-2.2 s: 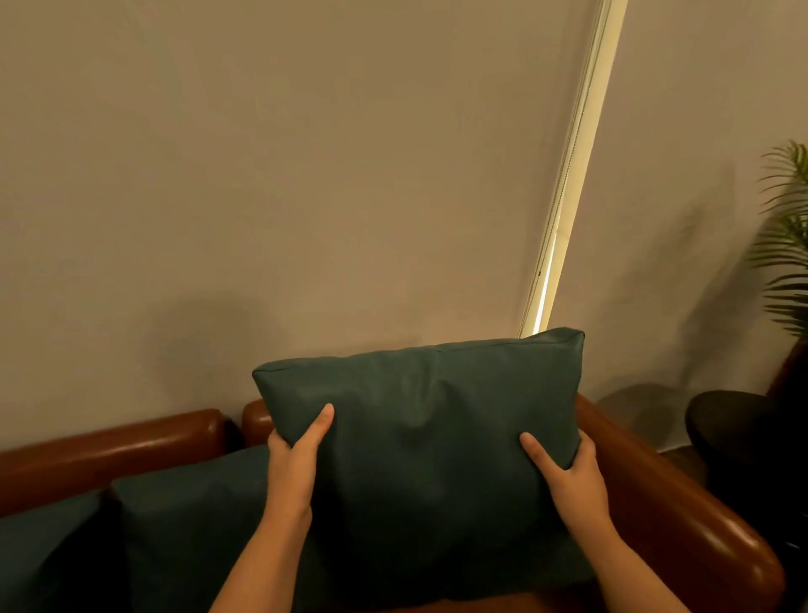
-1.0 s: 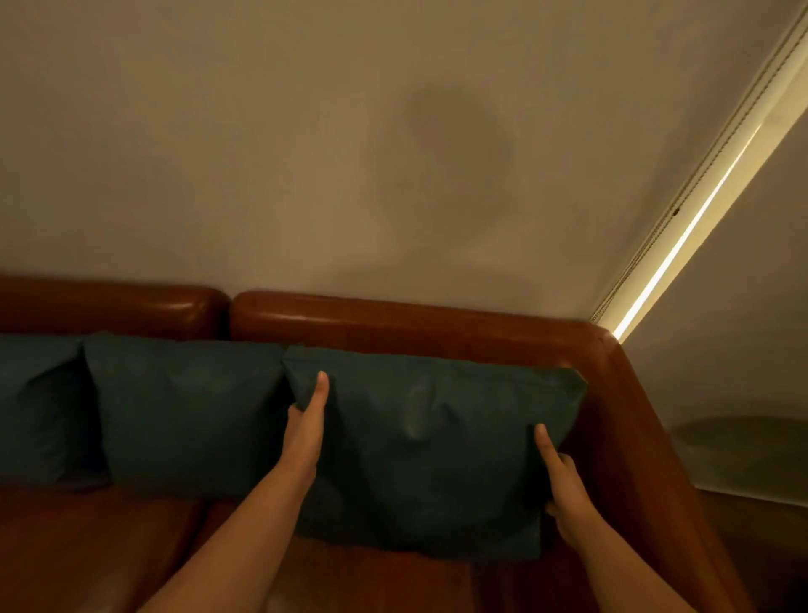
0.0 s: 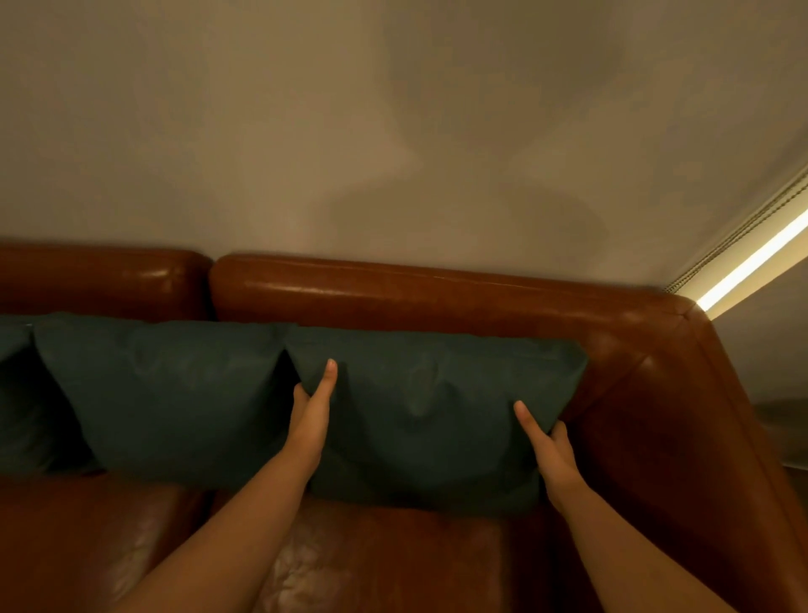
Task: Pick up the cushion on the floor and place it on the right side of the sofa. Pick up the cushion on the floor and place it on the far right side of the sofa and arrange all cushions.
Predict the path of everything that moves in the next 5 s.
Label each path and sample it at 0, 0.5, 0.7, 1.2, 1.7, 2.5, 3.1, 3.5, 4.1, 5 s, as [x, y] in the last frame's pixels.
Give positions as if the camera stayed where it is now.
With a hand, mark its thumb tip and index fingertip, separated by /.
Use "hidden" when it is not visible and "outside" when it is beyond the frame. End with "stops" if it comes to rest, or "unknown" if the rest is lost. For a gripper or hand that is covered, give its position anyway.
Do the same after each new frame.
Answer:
left hand: [330, 362]/[312, 372] [340, 367]/[311, 384] [341, 367]/[302, 372] [346, 384]/[290, 357] [300, 442]/[242, 407] outside/[72, 575] outside outside outside outside
right hand: [516, 403]/[533, 407] [504, 406]/[533, 409] [506, 406]/[538, 410] [518, 408]/[550, 406] [500, 405]/[530, 379] outside outside outside outside outside

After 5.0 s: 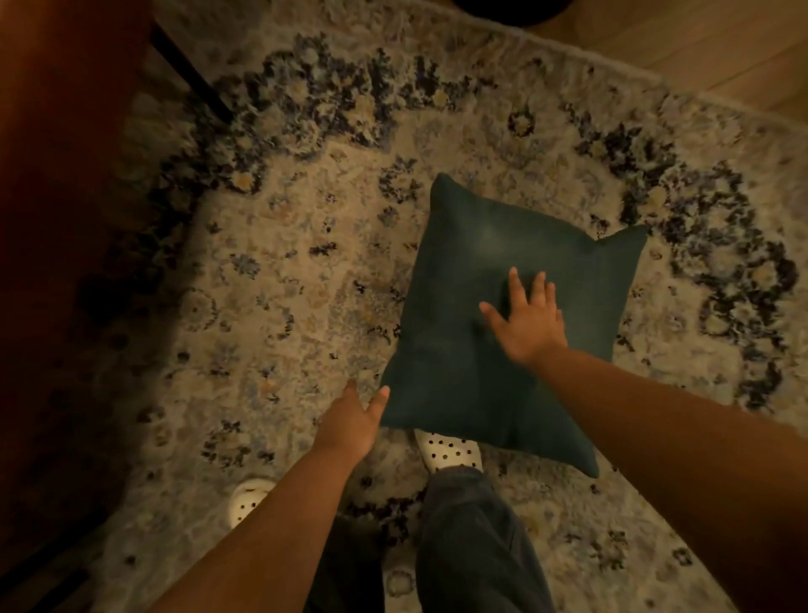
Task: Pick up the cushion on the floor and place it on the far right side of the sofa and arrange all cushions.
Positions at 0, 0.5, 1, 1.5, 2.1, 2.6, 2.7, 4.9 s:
teal square cushion: [508, 322] [517, 321] [516, 324] [426, 301] hidden hidden hidden hidden
left hand: [386, 383]/[348, 375] [439, 320]/[421, 322] [429, 312]/[424, 316] [370, 301]/[359, 346] unknown
right hand: [484, 302]/[517, 267] [539, 263]/[576, 237] [561, 251]/[595, 236] [514, 237]/[531, 231] unknown

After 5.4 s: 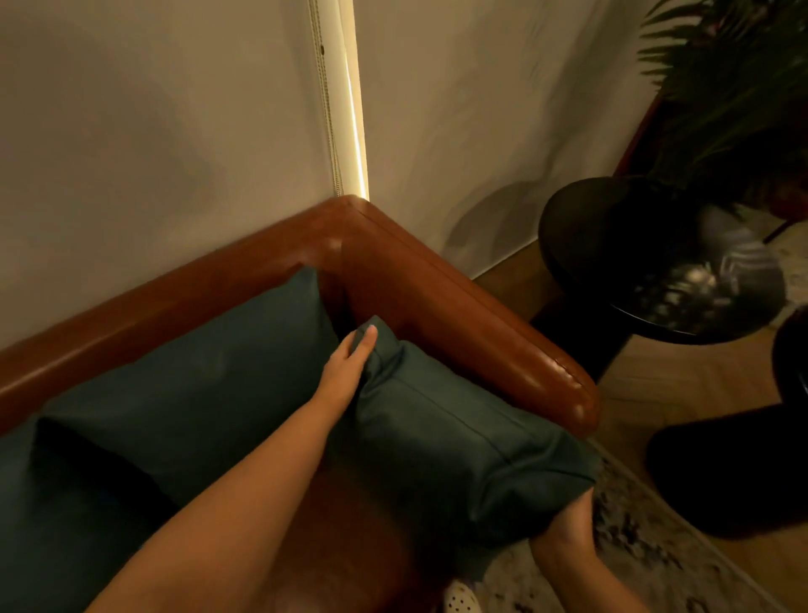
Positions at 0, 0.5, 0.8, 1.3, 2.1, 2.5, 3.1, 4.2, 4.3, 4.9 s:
teal square cushion: [448, 455] [445, 421] [440, 426] [452, 451] [433, 456] [431, 466] [419, 437] [428, 447] [425, 447] [430, 458]
left hand: [377, 325]/[379, 331] [373, 285]/[378, 294] [368, 299]/[367, 312] [392, 335]/[355, 340] [390, 455]/[371, 459] [366, 500]/[351, 500] [367, 460]/[348, 465] [372, 445]/[354, 446] [375, 458]/[358, 462] [389, 460]/[374, 461]
right hand: [569, 473]/[547, 461] [585, 442]/[556, 433] [530, 460]/[522, 460] [563, 415]/[548, 416] [425, 442]/[422, 377] [401, 418]/[395, 352] [378, 379]/[372, 316] [408, 388]/[401, 343] [416, 387]/[409, 341] [411, 412]/[412, 359]

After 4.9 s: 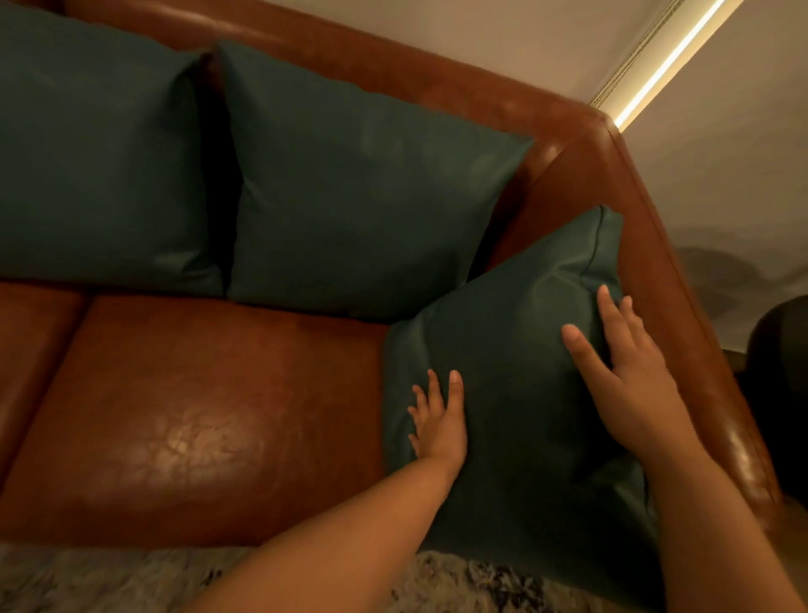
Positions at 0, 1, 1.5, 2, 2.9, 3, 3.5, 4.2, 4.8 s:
teal square cushion: [524, 404] [537, 405] [535, 402] [516, 353] stops
left hand: [454, 375]/[430, 367] [433, 399]/[411, 391] [438, 372]/[419, 363] [346, 319]/[318, 320] [267, 207]/[227, 210] [260, 178]/[219, 175] [281, 173]/[240, 172] [264, 205]/[231, 203] [338, 124]/[311, 92]
right hand: [567, 332]/[601, 285] [500, 382]/[535, 318] [473, 367]/[503, 299] [410, 269]/[425, 203] [355, 152]/[377, 97] [334, 155]/[351, 89] [339, 155]/[351, 103] [408, 125]/[422, 103] [438, 132]/[454, 125]

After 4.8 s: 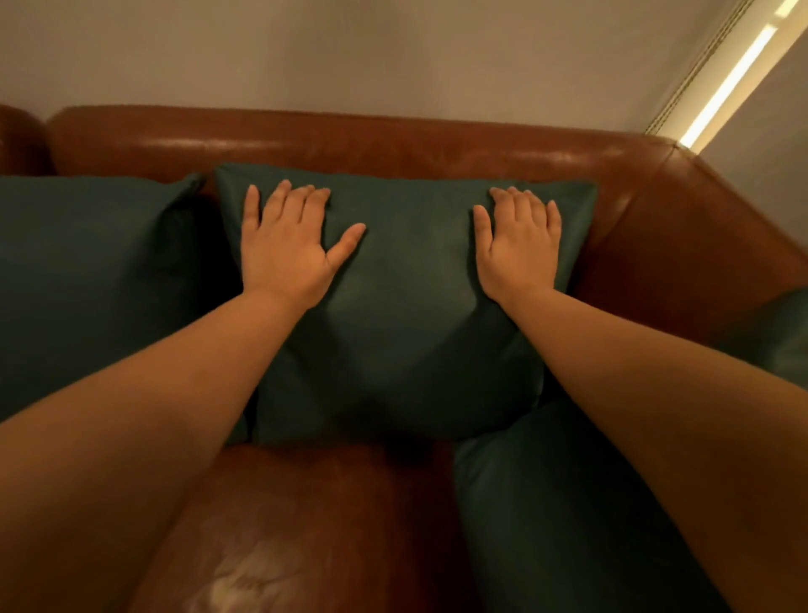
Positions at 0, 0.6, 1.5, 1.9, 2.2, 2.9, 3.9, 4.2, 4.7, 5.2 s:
left hand: [358, 227]/[321, 195] [399, 226]/[380, 192] [360, 295]/[309, 241] [352, 287]/[314, 235] [351, 285]/[315, 235] [331, 284]/[298, 210] unknown
right hand: [482, 209]/[497, 194] [419, 234]/[432, 199] [490, 281]/[539, 259] [478, 282]/[523, 254] [476, 281]/[519, 253] [475, 262]/[530, 218] unknown

